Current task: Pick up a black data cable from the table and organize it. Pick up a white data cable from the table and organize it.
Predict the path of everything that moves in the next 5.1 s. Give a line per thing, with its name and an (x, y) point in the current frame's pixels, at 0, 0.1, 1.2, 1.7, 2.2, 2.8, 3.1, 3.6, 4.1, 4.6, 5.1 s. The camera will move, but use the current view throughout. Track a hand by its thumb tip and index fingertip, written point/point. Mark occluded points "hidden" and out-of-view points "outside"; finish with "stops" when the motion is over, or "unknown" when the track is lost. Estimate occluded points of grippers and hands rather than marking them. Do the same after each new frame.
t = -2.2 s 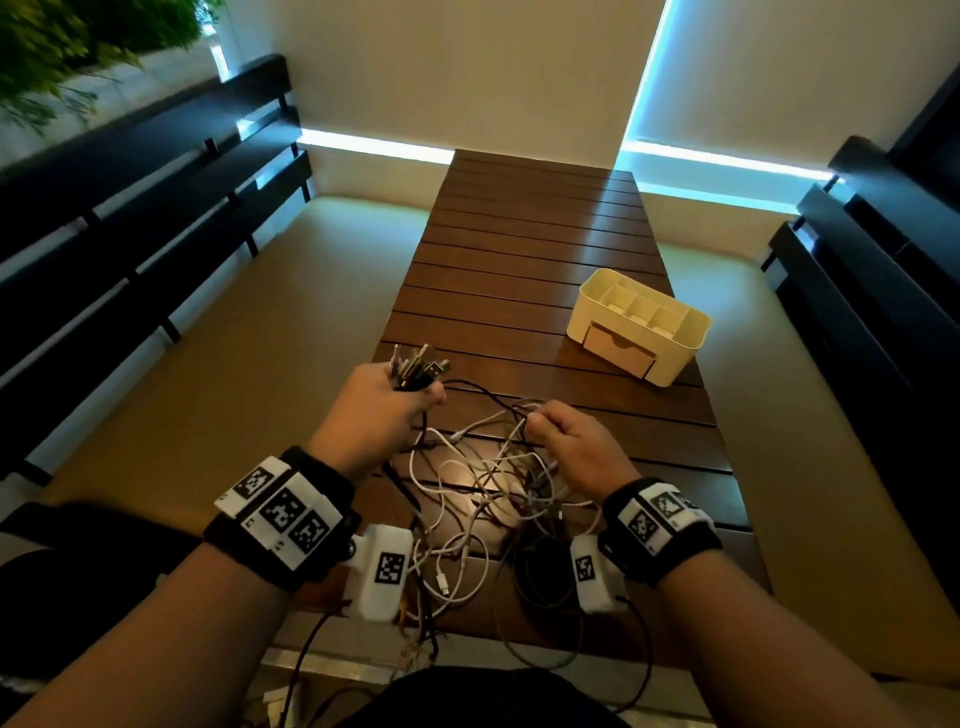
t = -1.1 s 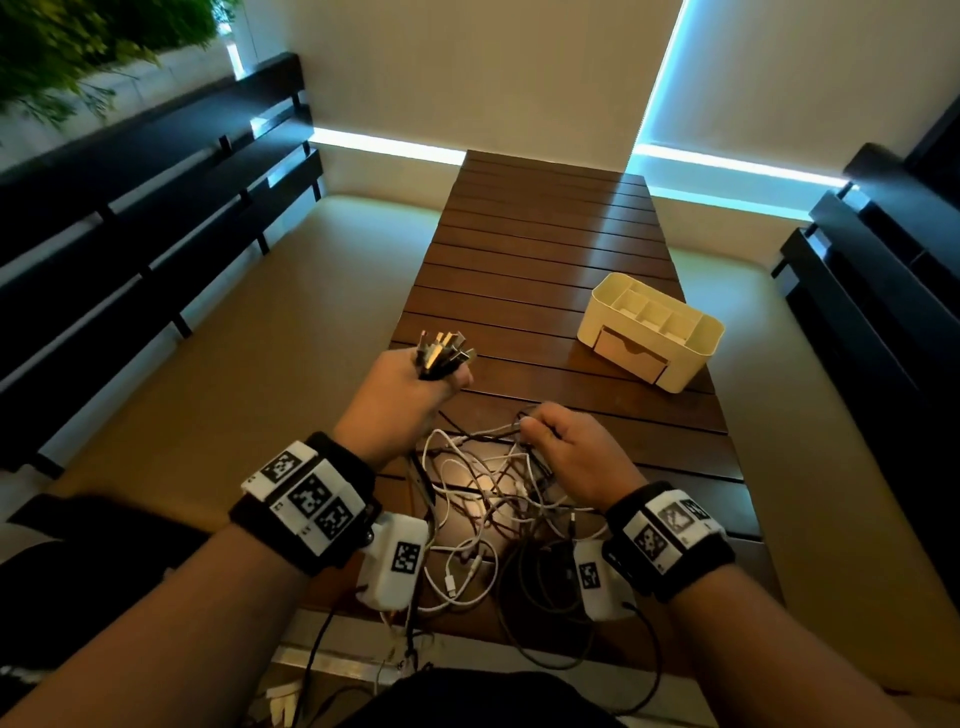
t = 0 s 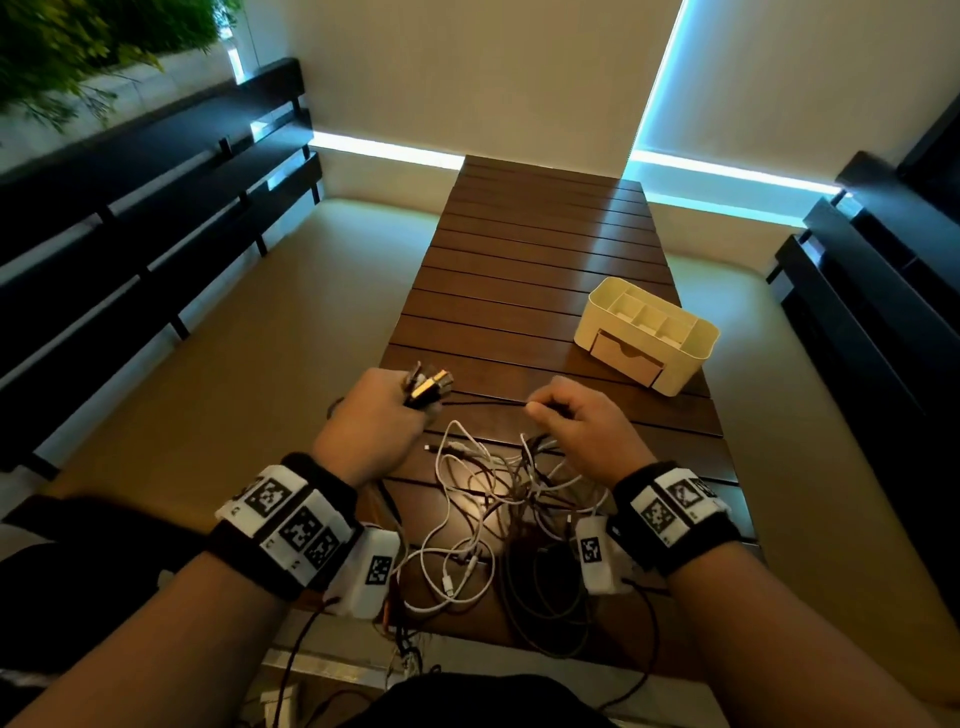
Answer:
bundle of cables with plugs: (425, 392) (453, 397) (426, 365) (414, 355) (461, 376) (455, 383) (393, 335) (421, 360) (467, 393) (399, 390) (372, 326)
black data cable: (487, 401) (485, 421) (496, 382) (490, 351) (478, 418) (490, 395) (477, 370) (477, 384) (514, 392) (481, 381) (452, 364)
left hand: (437, 402)/(429, 420) (469, 408)/(458, 424) (461, 372)/(462, 394) (443, 360)/(447, 377) (491, 392)/(474, 411) (483, 394)/(468, 417) (437, 344)/(433, 358) (440, 363)/(432, 382) (493, 406)/(470, 428) (405, 403)/(391, 426) (402, 322)/(413, 329)
right hand: (530, 405)/(526, 412) (512, 415)/(509, 424) (500, 412)/(493, 394) (532, 381)/(515, 387) (490, 413)/(489, 425) (504, 386)/(499, 396) (509, 397)/(493, 413) (510, 400)/(515, 412) (500, 385)/(496, 401) (532, 376)/(535, 393) (534, 378)/(537, 404)

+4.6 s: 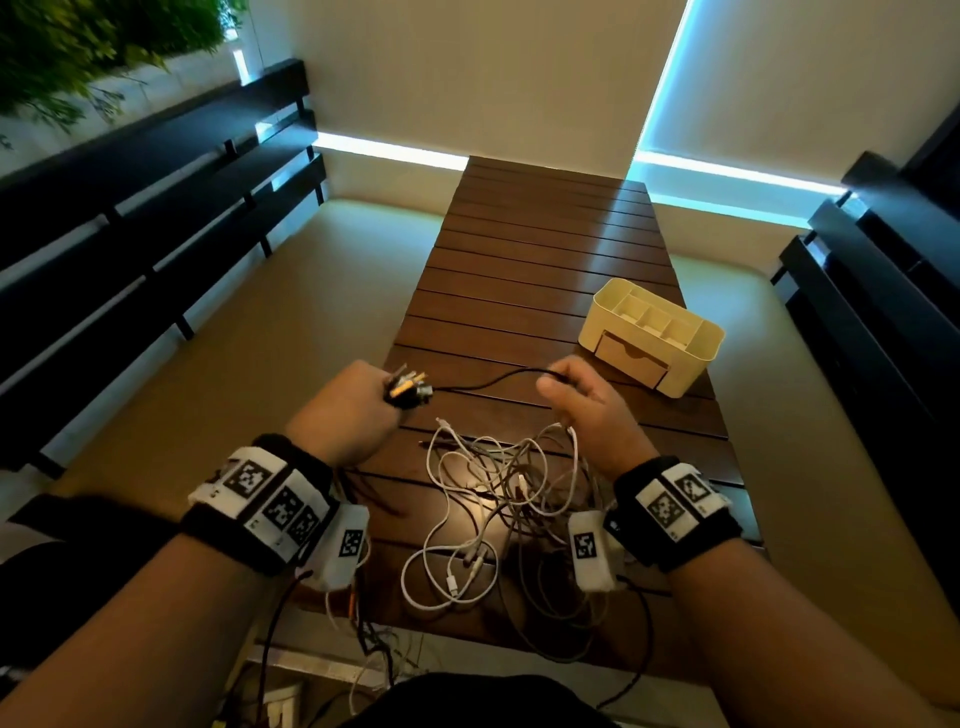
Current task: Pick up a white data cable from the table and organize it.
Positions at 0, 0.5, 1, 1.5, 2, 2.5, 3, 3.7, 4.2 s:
bundle of cables with plugs: (405, 392) (380, 327) (469, 381) (381, 341) (428, 352) (456, 381) (473, 389) (417, 344) (441, 378)
black data cable: (487, 383) (459, 366) (479, 443) (470, 344) (472, 430) (496, 416) (504, 394) (488, 347) (491, 383)
left hand: (411, 405)/(397, 427) (409, 324)/(420, 330) (487, 392)/(470, 412) (416, 347)/(419, 371) (444, 362)/(428, 388) (481, 387)/(472, 399) (500, 403)/(484, 423) (444, 353)/(440, 371) (467, 390)/(457, 405)
right hand: (539, 377)/(542, 395) (540, 380)/(543, 406) (509, 363)/(506, 398) (537, 384)/(530, 404) (526, 399)/(533, 407) (512, 393)/(513, 398) (500, 388)/(499, 397) (537, 383)/(542, 372) (487, 391)/(485, 358)

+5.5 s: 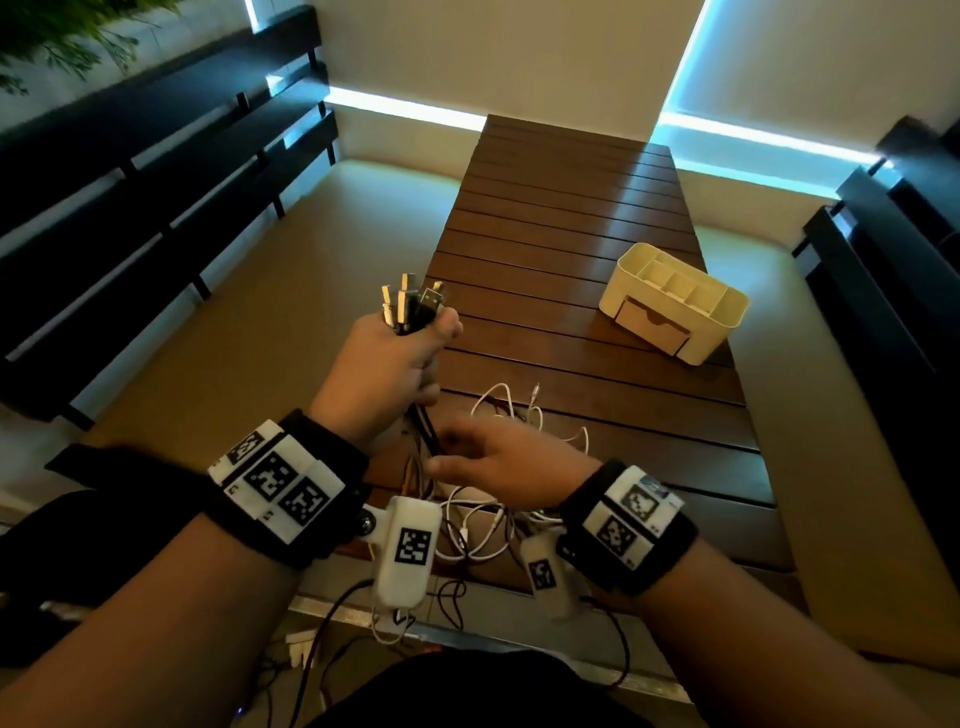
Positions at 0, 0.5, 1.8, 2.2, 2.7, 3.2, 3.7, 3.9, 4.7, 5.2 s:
bundle of cables with plugs: (411, 315) (401, 335) (396, 329) (399, 333) (419, 324) (423, 325) (415, 324) (406, 322) (416, 306) (461, 328)
black data cable: (430, 443) (445, 469) (462, 477) (458, 469) (473, 472) (479, 461) (474, 470) (467, 473) (487, 451) (471, 452)
white data cable: (471, 521) (471, 521) (458, 527) (488, 506) (488, 506) (488, 506) (472, 513) (474, 515) (512, 424) (506, 421)
left hand: (450, 314)/(454, 330) (413, 349)/(439, 348) (415, 332)/(425, 353) (414, 334)/(424, 358) (435, 338)/(442, 344) (413, 305)/(449, 340) (408, 302)/(434, 338) (401, 303)/(425, 340) (411, 295)/(434, 323) (488, 331)/(494, 353)
right hand: (423, 465)/(420, 446) (491, 429)/(496, 437) (478, 513)/(472, 489) (521, 450)/(521, 456) (550, 436)/(546, 429) (567, 410)/(570, 390) (482, 489)/(474, 487) (483, 497)/(478, 489) (563, 363)/(559, 368) (486, 344)/(486, 354)

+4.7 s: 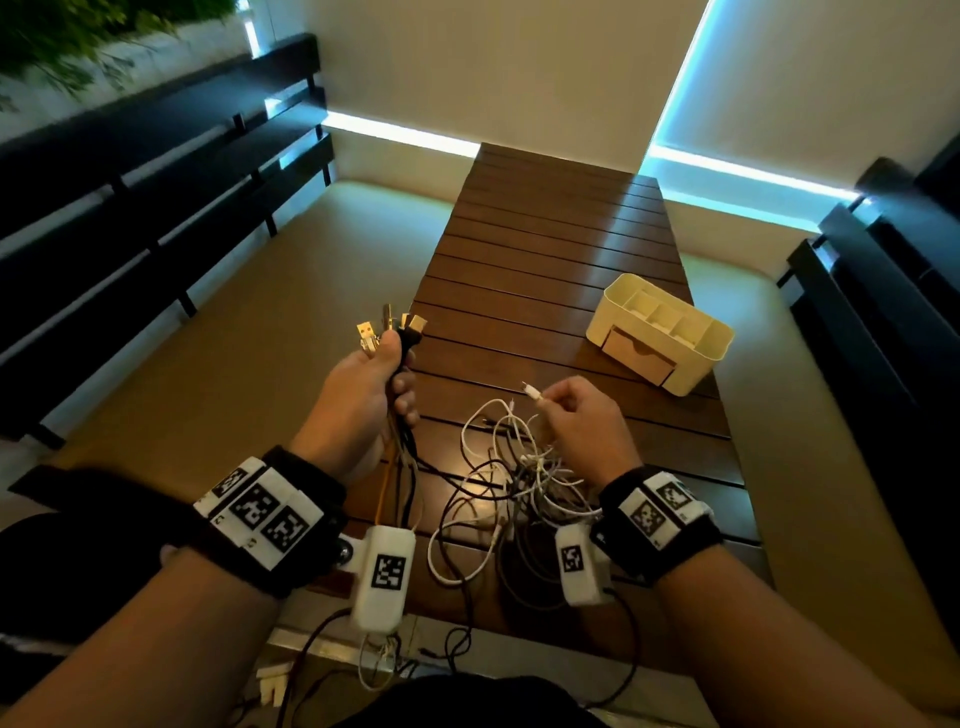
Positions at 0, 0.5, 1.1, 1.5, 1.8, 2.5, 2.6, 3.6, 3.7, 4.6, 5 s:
bundle of cables with plugs: (393, 339) (439, 362) (459, 350) (375, 315) (373, 314) (459, 401) (447, 384) (482, 378) (483, 377) (394, 331) (474, 373)
black data cable: (462, 489) (446, 491) (457, 492) (456, 471) (462, 492) (449, 539) (446, 535) (463, 517) (464, 517) (438, 499) (460, 518)
white data cable: (492, 458) (483, 459) (502, 461) (460, 415) (461, 434) (480, 456) (475, 432) (521, 410) (524, 412) (469, 434) (515, 392)
left hand: (388, 328)/(412, 356) (465, 366)/(472, 388) (482, 362)/(487, 383) (388, 302)/(415, 342) (385, 296)/(403, 351) (479, 432)/(464, 444) (467, 413)/(457, 423) (500, 398)/(487, 416) (501, 397)/(485, 419) (422, 347)/(413, 363) (491, 390)/(476, 415)
right hand: (545, 397)/(540, 402) (464, 379)/(463, 389) (478, 381)/(484, 406) (493, 445)/(498, 464) (498, 439)/(501, 449) (486, 416)/(496, 410) (493, 416)/(495, 418) (501, 404)/(501, 407) (503, 402)/(503, 403) (531, 401)/(530, 414) (501, 397)/(499, 400)

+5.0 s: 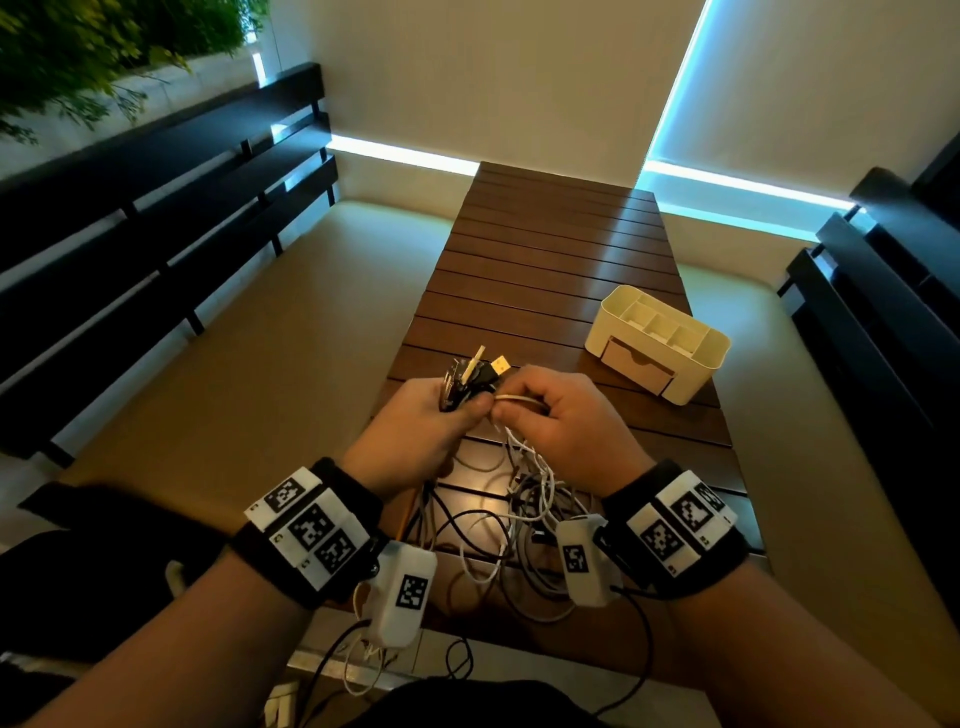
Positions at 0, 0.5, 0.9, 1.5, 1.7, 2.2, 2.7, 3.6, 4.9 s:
bundle of cables with plugs: (470, 383) (381, 336) (387, 329) (409, 322) (405, 343) (469, 380) (409, 343) (425, 364) (443, 371)
black data cable: (458, 525) (434, 527) (434, 514) (458, 509) (439, 520) (447, 527) (434, 526) (403, 521) (412, 549)
white data cable: (510, 401) (480, 365) (458, 402) (491, 367) (501, 353) (492, 417) (474, 381) (459, 402) (464, 424)
left hand: (486, 399)/(472, 424) (402, 356)/(398, 377) (411, 340)/(410, 355) (435, 332)/(430, 354) (426, 361)/(415, 380) (484, 399)/(467, 420) (431, 360)/(414, 386) (442, 383)/(444, 389) (461, 389)/(448, 406)
right hand: (496, 406)/(495, 409) (536, 405)/(532, 428) (515, 421)/(514, 431) (531, 403)/(526, 418) (559, 394)/(549, 407) (504, 419)/(499, 426) (510, 408)/(502, 418) (479, 411)/(474, 413) (482, 420)/(482, 427)

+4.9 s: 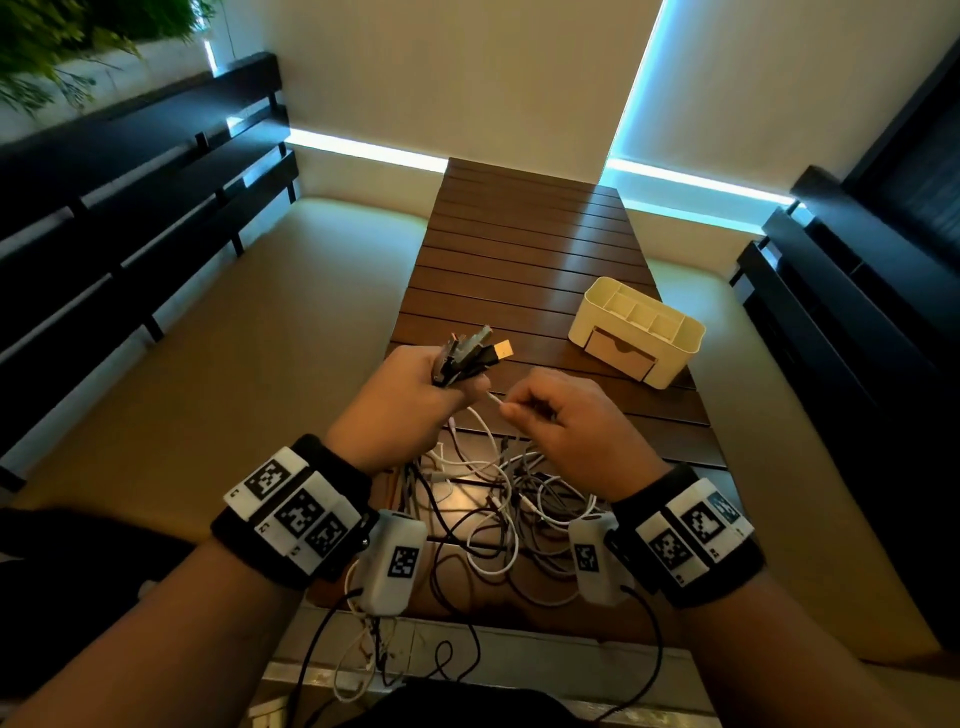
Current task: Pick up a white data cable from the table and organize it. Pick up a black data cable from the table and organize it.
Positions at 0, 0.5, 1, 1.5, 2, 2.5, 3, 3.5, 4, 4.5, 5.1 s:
bundle of cables with plugs: (465, 362) (378, 330) (456, 344) (384, 302) (474, 306) (510, 295) (477, 277) (492, 296) (468, 299) (502, 350) (496, 434)
black data cable: (447, 537) (420, 535) (469, 542) (457, 528) (506, 523) (533, 546) (522, 543) (531, 538) (516, 515) (526, 540) (495, 560)
white data cable: (487, 413) (474, 486) (481, 460) (475, 465) (518, 473) (531, 489) (543, 508) (536, 503) (555, 489) (549, 503) (526, 528)
left hand: (485, 378)/(470, 396) (407, 342)/(398, 362) (490, 358)/(484, 373) (412, 309)/(425, 323) (504, 319)/(509, 332) (541, 304)/(552, 317) (509, 288)/(523, 303) (522, 310)/(533, 321) (498, 312)/(511, 324) (528, 363)/(517, 377) (523, 451)/(528, 466)
right hand: (504, 407)/(505, 414) (560, 568)/(569, 580) (486, 521)/(463, 470) (525, 490)/(533, 497) (583, 530)/(580, 469) (522, 550)/(521, 584) (586, 622)/(587, 619) (574, 582)/(567, 549) (583, 598)/(574, 603) (545, 514)/(530, 445) (509, 458)/(483, 396)

